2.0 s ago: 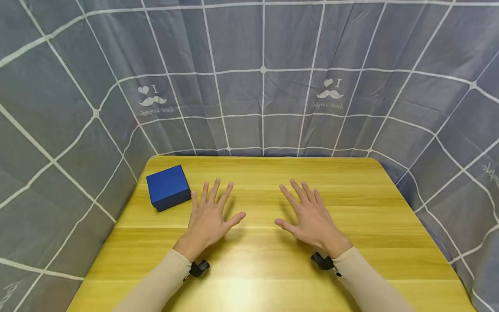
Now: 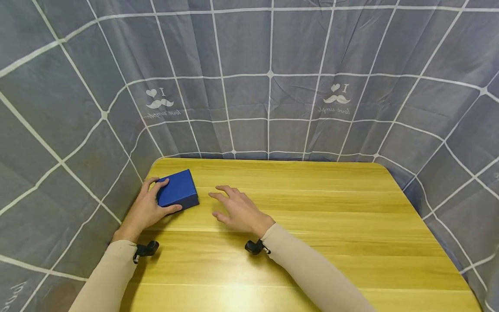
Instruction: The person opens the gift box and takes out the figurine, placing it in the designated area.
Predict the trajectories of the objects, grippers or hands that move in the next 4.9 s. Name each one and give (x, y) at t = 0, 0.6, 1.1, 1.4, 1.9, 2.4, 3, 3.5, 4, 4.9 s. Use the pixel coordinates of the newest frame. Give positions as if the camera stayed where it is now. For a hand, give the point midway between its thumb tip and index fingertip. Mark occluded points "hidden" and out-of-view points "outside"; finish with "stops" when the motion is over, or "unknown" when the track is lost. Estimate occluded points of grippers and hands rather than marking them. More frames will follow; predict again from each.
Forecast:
blue gift box lid: (176, 188) (188, 198) (203, 204) (208, 207) (221, 212) (236, 214) (255, 216) (264, 215) (273, 215) (274, 216)
dark blue gift box base: (179, 197) (190, 206) (204, 212) (210, 215) (222, 219) (238, 221) (256, 223) (265, 223) (273, 223) (273, 225)
left hand: (171, 193) (183, 204) (197, 210) (203, 212) (215, 216) (230, 219) (248, 221) (258, 221) (264, 220) (257, 218)
right hand: (207, 204) (194, 208) (208, 211) (216, 218) (229, 224) (246, 225) (265, 216) (275, 217) (283, 217) (287, 217)

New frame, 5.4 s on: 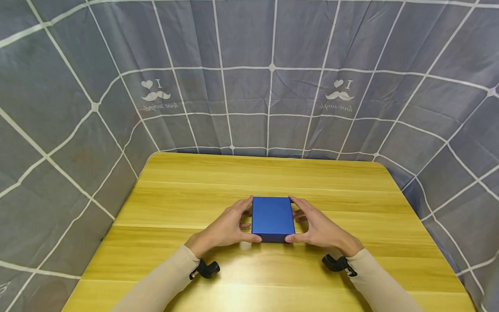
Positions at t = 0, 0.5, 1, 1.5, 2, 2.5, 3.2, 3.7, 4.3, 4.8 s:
blue gift box lid: (273, 216) (272, 215) (270, 208) (260, 197) (245, 190) (232, 188) (220, 183) (212, 186) (206, 191) (207, 196)
left hand: (255, 217) (256, 215) (253, 209) (242, 195) (227, 189) (214, 187) (202, 184) (195, 187) (187, 195) (185, 202)
right hand: (285, 216) (285, 215) (283, 207) (274, 197) (259, 189) (246, 185) (234, 185) (226, 195) (221, 202) (219, 210)

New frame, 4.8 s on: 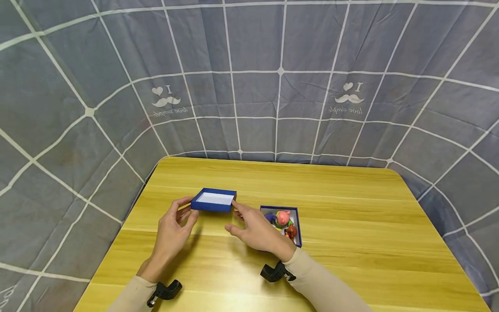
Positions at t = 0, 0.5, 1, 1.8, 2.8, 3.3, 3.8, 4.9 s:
blue gift box lid: (214, 199) (214, 205) (213, 208) stops
left hand: (192, 206) (191, 213) (190, 217) (197, 215) (240, 220) (265, 223) (272, 223) (273, 224)
right hand: (226, 214) (222, 220) (220, 224) (222, 222) (246, 214) (269, 215) (280, 219) (276, 218)

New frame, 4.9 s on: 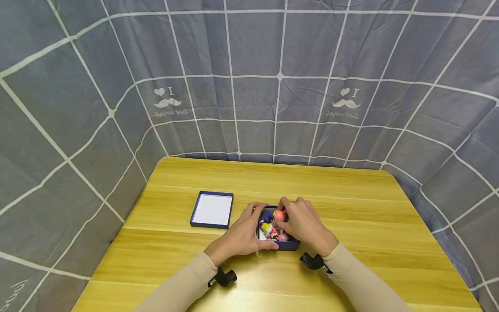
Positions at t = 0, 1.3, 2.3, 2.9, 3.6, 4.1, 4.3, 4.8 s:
pink pig figurine with green base: (280, 217) (280, 214) (286, 211) (287, 209) (294, 203) (300, 199) (302, 199) (307, 199)
right hand: (275, 218) (275, 216) (279, 213) (277, 211) (287, 200) (294, 199) (297, 197) (303, 196)

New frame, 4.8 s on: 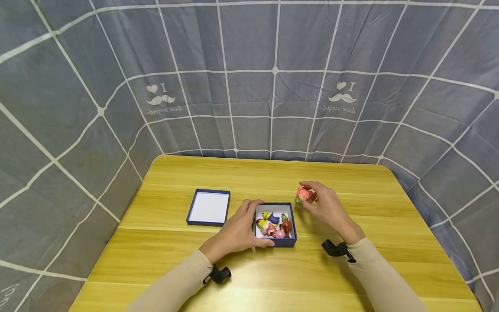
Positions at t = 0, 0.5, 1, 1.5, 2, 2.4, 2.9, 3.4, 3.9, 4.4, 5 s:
right hand: (299, 193) (302, 197) (301, 196) (302, 196) (302, 194) (301, 194) (298, 195) (294, 198) (289, 203) (284, 208) (279, 213)

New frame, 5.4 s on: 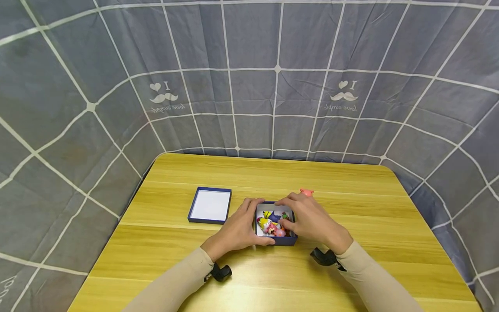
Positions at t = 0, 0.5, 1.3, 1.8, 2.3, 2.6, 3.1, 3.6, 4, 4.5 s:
right hand: (276, 215) (268, 218) (264, 228) (264, 226) (267, 226) (268, 225) (267, 224) (267, 223) (267, 222) (267, 219)

